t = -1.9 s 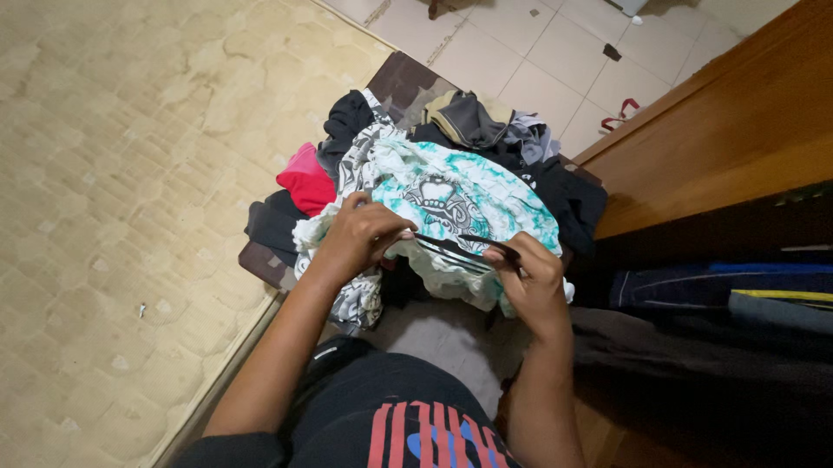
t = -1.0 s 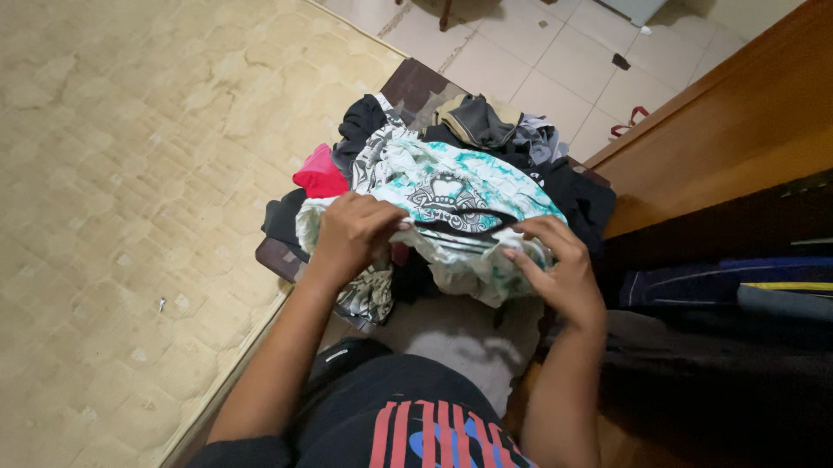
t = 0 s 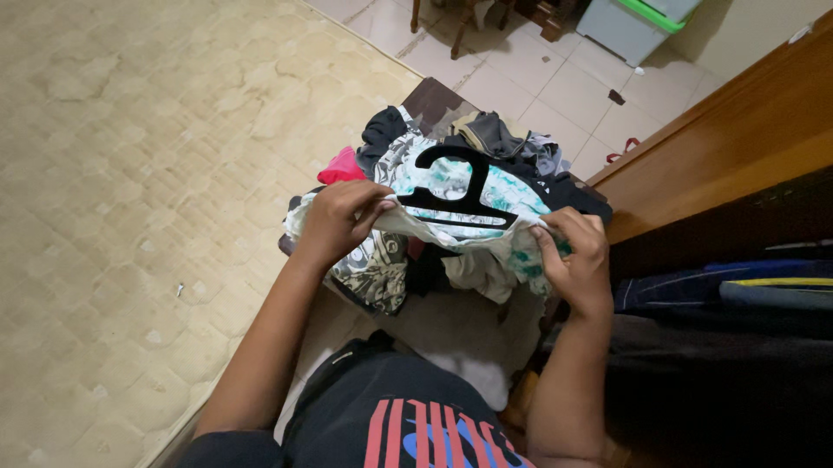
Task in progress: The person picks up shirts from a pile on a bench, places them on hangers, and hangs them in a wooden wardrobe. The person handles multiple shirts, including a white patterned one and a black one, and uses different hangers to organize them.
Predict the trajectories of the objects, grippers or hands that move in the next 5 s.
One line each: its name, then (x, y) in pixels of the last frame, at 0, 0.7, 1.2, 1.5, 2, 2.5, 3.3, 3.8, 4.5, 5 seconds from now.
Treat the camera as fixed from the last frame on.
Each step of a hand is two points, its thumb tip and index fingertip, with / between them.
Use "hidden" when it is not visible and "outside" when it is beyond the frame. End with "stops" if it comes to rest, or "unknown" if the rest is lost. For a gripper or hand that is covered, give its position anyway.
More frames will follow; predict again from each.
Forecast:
white and teal patterned shirt: (462, 234) (445, 255) (390, 289) (360, 312) (326, 353) (307, 426) outside outside (607, 457) (675, 413)
black plastic hanger: (463, 202) (418, 226) (300, 266) (237, 304) (163, 375) outside outside outside outside outside
left hand: (393, 203)/(389, 196) (329, 210)/(315, 195) (233, 224)/(226, 210) (184, 238)/(169, 226) (136, 280)/(116, 268) (126, 376)/(111, 359) outside outside (461, 324)/(474, 329) (522, 297)/(531, 301)
right hand: (534, 229)/(541, 224) (512, 267)/(523, 265) (420, 319)/(429, 324) (372, 351)/(382, 353) (325, 429)/(333, 425) outside outside outside outside (650, 439)/(692, 442)

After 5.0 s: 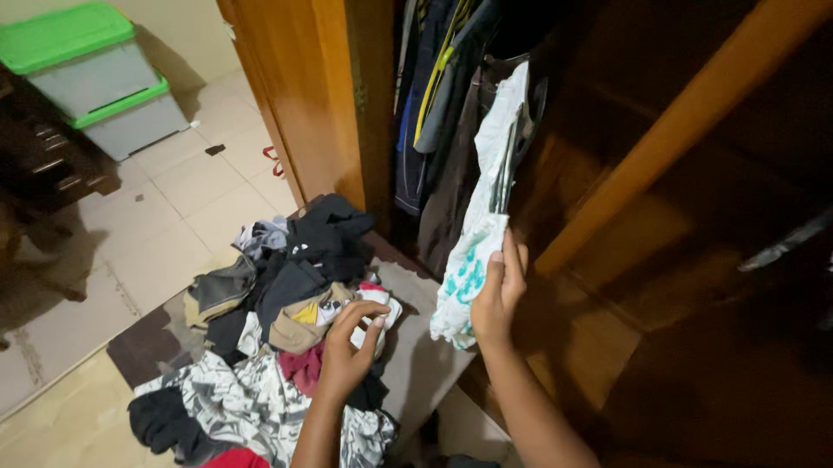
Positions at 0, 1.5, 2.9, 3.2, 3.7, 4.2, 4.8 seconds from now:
white and teal patterned shirt: (484, 214) (538, 69) (518, 101) stops
black plastic hanger: (518, 143) outside outside hidden hidden hidden hidden
left hand: (380, 321)/(384, 312) (455, 176)/(453, 167) (427, 259)/(407, 225) (390, 325)/(399, 306) (373, 431)/(373, 402) (377, 463)/(359, 458) (373, 432)/(378, 411)
right hand: (497, 254)/(499, 226) (564, 13)/outside (407, 215)/(401, 216) (389, 347)/(383, 338) outside/(363, 460) outside (393, 414)/(384, 418)

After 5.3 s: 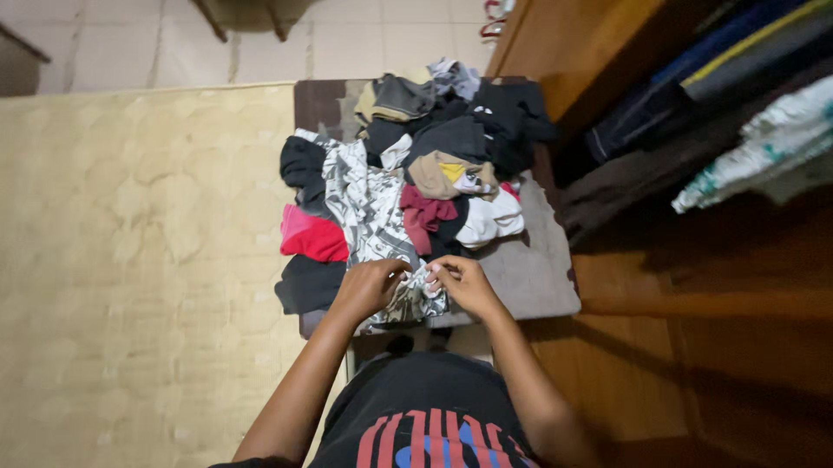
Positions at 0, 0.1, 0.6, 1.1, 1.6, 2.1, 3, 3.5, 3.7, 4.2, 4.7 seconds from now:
black and white cassette-print shirt: (375, 221) (375, 221) (372, 221) (368, 221) (355, 199) (349, 192) (299, 234) (272, 275) (303, 262) (366, 238) (431, 174)
left hand: (402, 277)/(407, 271) (392, 276)/(397, 268) (360, 272)/(354, 263) (361, 276)/(349, 275) (369, 261)/(359, 256) (354, 242)/(347, 229) (313, 300)/(303, 281) (333, 365)/(338, 340) (320, 335)/(315, 308) (318, 291)/(316, 281) (379, 236)/(338, 209)
right hand: (435, 269)/(428, 270) (427, 267)/(420, 268) (398, 255)/(397, 260) (380, 254)/(381, 258) (372, 249)/(366, 239) (378, 237)/(373, 233) (359, 256)/(359, 229) (332, 325)/(314, 295) (368, 291)/(354, 274) (439, 252)/(434, 244) (514, 219)/(524, 202)

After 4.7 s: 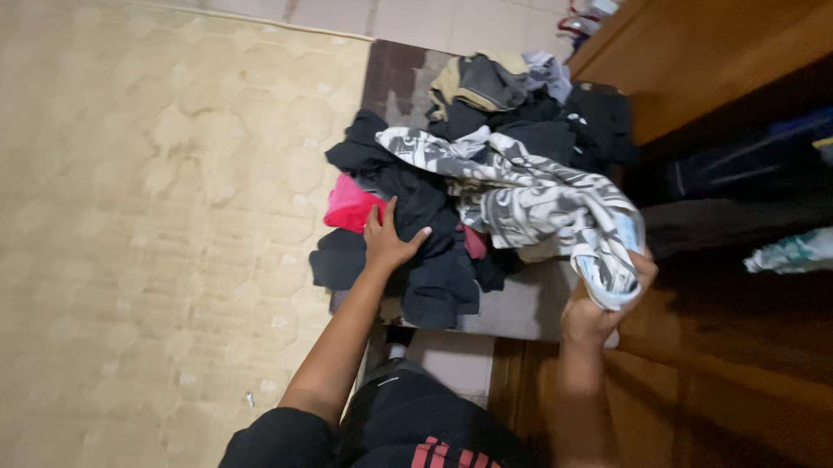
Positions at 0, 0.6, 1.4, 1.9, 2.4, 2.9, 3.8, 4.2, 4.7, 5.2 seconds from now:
black and white cassette-print shirt: (540, 202) (609, 277) outside outside outside outside outside outside outside outside
left hand: (429, 232)/(391, 194) (466, 220)/(449, 184) outside outside outside outside (403, 467)/(392, 463) outside outside outside
right hand: (613, 268)/(623, 250) (614, 300)/(694, 307) outside outside outside outside outside outside outside outside

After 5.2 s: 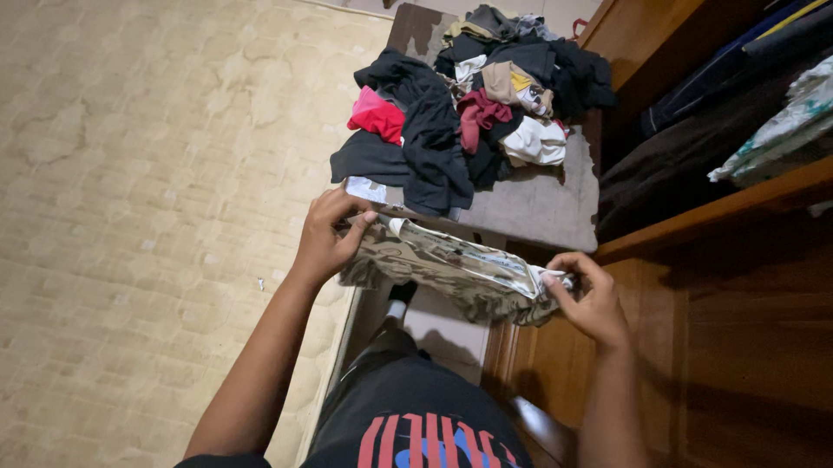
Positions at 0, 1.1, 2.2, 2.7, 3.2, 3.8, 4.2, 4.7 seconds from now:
black and white cassette-print shirt: (449, 270) (460, 272) (458, 267) (455, 269) (457, 281) (471, 275) (480, 271) (482, 264)
left hand: (372, 215)/(365, 213) (373, 204)/(365, 202) (371, 209)/(365, 205) (373, 207)/(365, 206) (372, 210)/(364, 209) (385, 226)/(372, 222) (376, 226)/(370, 217) (371, 218)/(363, 212)
right hand: (548, 276)/(550, 267) (568, 279)/(572, 280) (565, 274)/(569, 268) (545, 304)/(557, 301) (570, 299)/(560, 283) (584, 279)/(580, 269) (597, 273)/(597, 261) (611, 258)/(617, 256)

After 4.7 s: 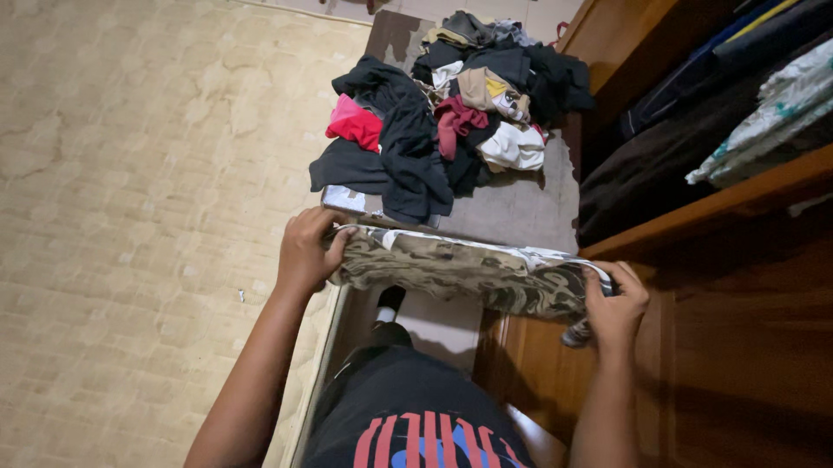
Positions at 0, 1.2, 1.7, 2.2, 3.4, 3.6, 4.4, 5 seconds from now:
black and white cassette-print shirt: (462, 273) (462, 157) (450, 163) (449, 147) (455, 133) stops
left hand: (349, 229)/(341, 223) (387, 81)/(381, 77) (404, 75)/(400, 75) (412, 67)/(415, 58) (471, 128)/(480, 125) (485, 155)/(496, 153) (614, 278)/(629, 282) (758, 358)/(798, 362)
right hand: (590, 265)/(596, 263) (571, 120)/(574, 119) (542, 107)/(545, 111) (528, 95)/(534, 88) (547, 169)/(550, 168) (559, 208)/(563, 206) (653, 347)/(653, 345) (762, 399)/(765, 398)

